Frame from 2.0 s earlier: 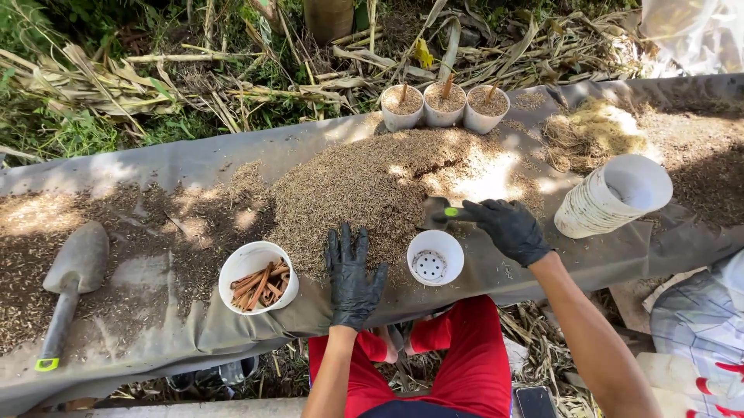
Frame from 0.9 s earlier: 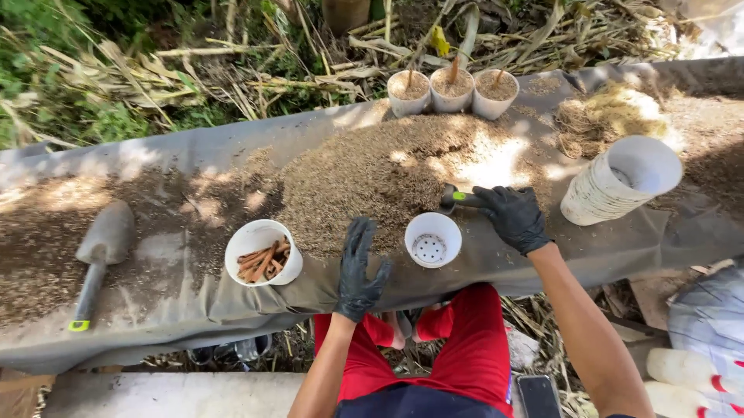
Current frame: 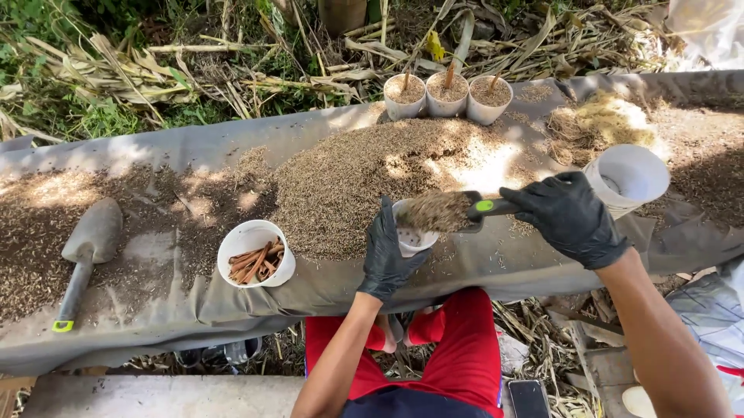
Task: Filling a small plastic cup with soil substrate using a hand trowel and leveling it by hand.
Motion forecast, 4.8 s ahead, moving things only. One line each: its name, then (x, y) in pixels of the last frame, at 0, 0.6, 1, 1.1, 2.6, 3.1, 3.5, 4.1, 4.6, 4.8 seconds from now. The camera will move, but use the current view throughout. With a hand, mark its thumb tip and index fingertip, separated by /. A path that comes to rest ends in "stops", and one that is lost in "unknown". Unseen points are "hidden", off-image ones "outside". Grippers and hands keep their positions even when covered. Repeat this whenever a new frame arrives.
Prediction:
dark hand trowel with green-accented handle: (470, 208) (518, 193) (483, 206) (445, 198) (468, 227) (450, 212) (486, 202) (516, 196) (448, 202) (484, 196)
small white plastic cup: (413, 230) (392, 234) (391, 247) (400, 248) (410, 244) (410, 244) (412, 232) (415, 223) (406, 228) (404, 225)
left hand: (433, 248)/(384, 199) (406, 254)/(360, 210) (408, 268)/(360, 219) (417, 272)/(369, 222) (425, 269)/(384, 216) (423, 268)/(380, 217) (428, 252)/(383, 205) (429, 247)/(385, 200) (426, 252)/(375, 200) (423, 248)/(373, 195)
right hand: (511, 208)/(502, 190) (570, 211)/(562, 182) (503, 227)/(498, 214) (462, 218)/(472, 209) (493, 246)/(493, 239) (478, 230)/(485, 217) (529, 217)/(528, 197) (550, 220)/(563, 204) (478, 219)/(481, 210) (518, 218)/(519, 213)

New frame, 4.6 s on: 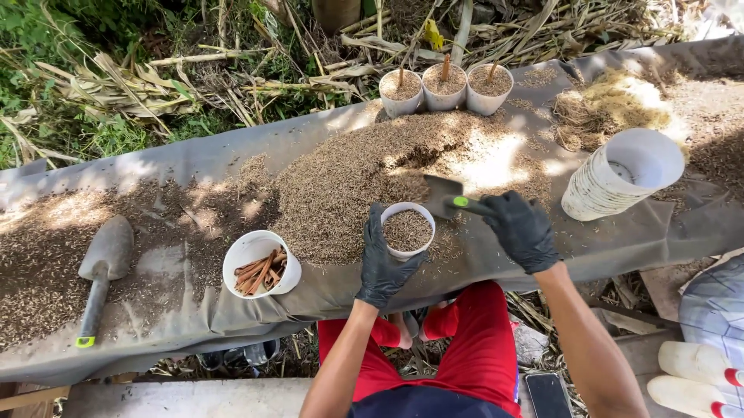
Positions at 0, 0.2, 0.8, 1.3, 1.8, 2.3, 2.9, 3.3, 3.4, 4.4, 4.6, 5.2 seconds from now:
dark hand trowel with green-accented handle: (451, 199) (487, 190) (514, 187) stops
small white plastic cup: (407, 230) (406, 227) (418, 217) (432, 220) (428, 227) (440, 228) stops
brown stick cutting: hidden hidden hidden hidden hidden hidden hidden hidden hidden hidden (255, 258) (364, 238)
left hand: (429, 253)/(374, 203) (426, 249)/(371, 198) (436, 236)/(383, 193) (449, 245)/(416, 195) (443, 252)/(425, 211) (451, 251)/(431, 203) (441, 262)/(441, 235) (441, 261)/(441, 235) (441, 260)/(440, 236) (266, 279)/(254, 281) (244, 269)/(239, 269) (354, 243)/(344, 232)
right hand: (483, 214)/(486, 205) (523, 211)/(525, 205) (554, 213)/(557, 193) (537, 213)/(543, 202) (533, 216)/(541, 204) (531, 214)/(540, 198) (444, 254)/(440, 233) (442, 249)/(437, 225) (442, 247)/(438, 219) (474, 230)/(474, 215) stops

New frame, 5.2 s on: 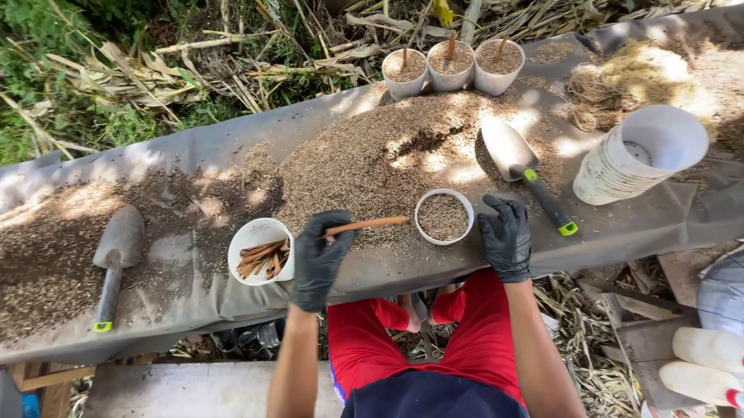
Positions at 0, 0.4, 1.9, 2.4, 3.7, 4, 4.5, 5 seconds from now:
brown stick cutting: (366, 224) (419, 233) (464, 207) (454, 207) (449, 208) stops
left hand: (357, 229)/(346, 219) (424, 234)/(415, 225) (447, 235)/(427, 201) (449, 236)/(426, 201) (449, 235)/(427, 200) (440, 239)/(422, 202) (447, 248)/(438, 218) (450, 239)/(443, 202)
right hand: (482, 212)/(487, 196) (467, 234)/(472, 211) (448, 204)/(455, 208) (438, 203)/(447, 210) (434, 209)/(443, 210) (457, 228)/(462, 211) (450, 238)/(448, 206) (451, 235)/(448, 213)

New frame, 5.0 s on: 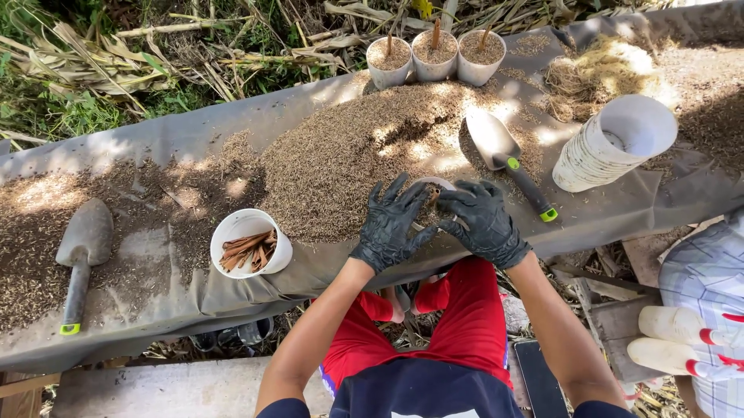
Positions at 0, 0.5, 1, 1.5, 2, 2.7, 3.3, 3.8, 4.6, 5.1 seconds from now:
dark hand trowel with green-accented handle: (507, 158) (507, 158) (507, 158) (514, 155) (502, 173) (502, 167) (508, 114) (469, 163) (468, 145) (494, 161)
left hand: (439, 228)/(431, 191) (434, 245)/(428, 215) (434, 242)/(427, 206) (428, 238)/(419, 196) (429, 230)/(418, 184) (439, 237)/(408, 192) (450, 231)/(421, 184) (438, 220)/(422, 184) (441, 224)/(421, 186) (443, 226)/(422, 187)
right hand: (439, 224)/(436, 202) (432, 244)/(431, 216) (501, 189)/(500, 181) (525, 175)/(534, 163) (519, 193)/(525, 180) (516, 189)/(520, 177) (488, 131)/(494, 113) (441, 183)/(451, 158) (434, 166)/(441, 144) (460, 177)/(471, 154)

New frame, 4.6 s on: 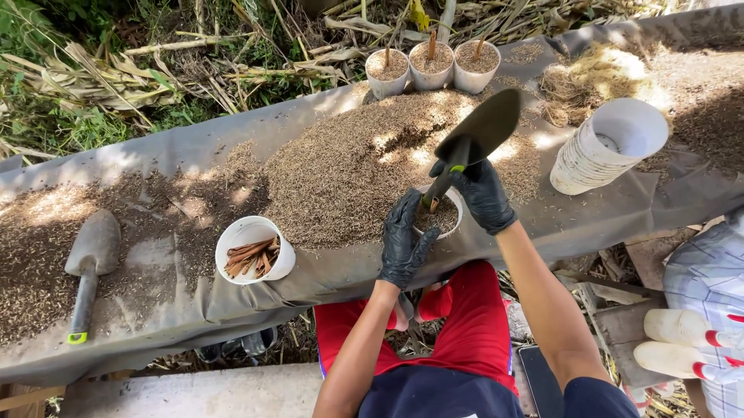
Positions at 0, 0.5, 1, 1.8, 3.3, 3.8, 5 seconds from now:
dark hand trowel with green-accented handle: (464, 150) (490, 165) (475, 189) (456, 195) (448, 160) (470, 163) (446, 199)
right hand: (432, 171)/(438, 149) (458, 181)/(468, 158) (440, 207)/(453, 180) (420, 214)/(433, 185) (441, 180)/(449, 163) (463, 181)/(475, 167) (434, 213)/(453, 187)

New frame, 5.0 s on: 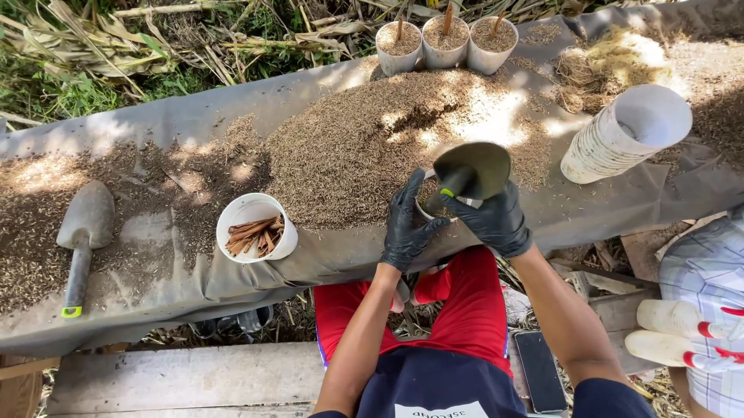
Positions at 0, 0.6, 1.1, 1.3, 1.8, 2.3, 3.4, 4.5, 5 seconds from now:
dark hand trowel with green-accented handle: (460, 180) (444, 147) (462, 137) (475, 146) (572, 116) (521, 132) (542, 138) stops
right hand: (445, 195)/(467, 169) (436, 166)/(449, 146) (453, 156)/(468, 136) (462, 163)/(478, 145) (535, 131)/(556, 117) (515, 157)/(534, 144) (500, 177)/(519, 141) (509, 190)/(537, 168) (542, 185)/(561, 174)

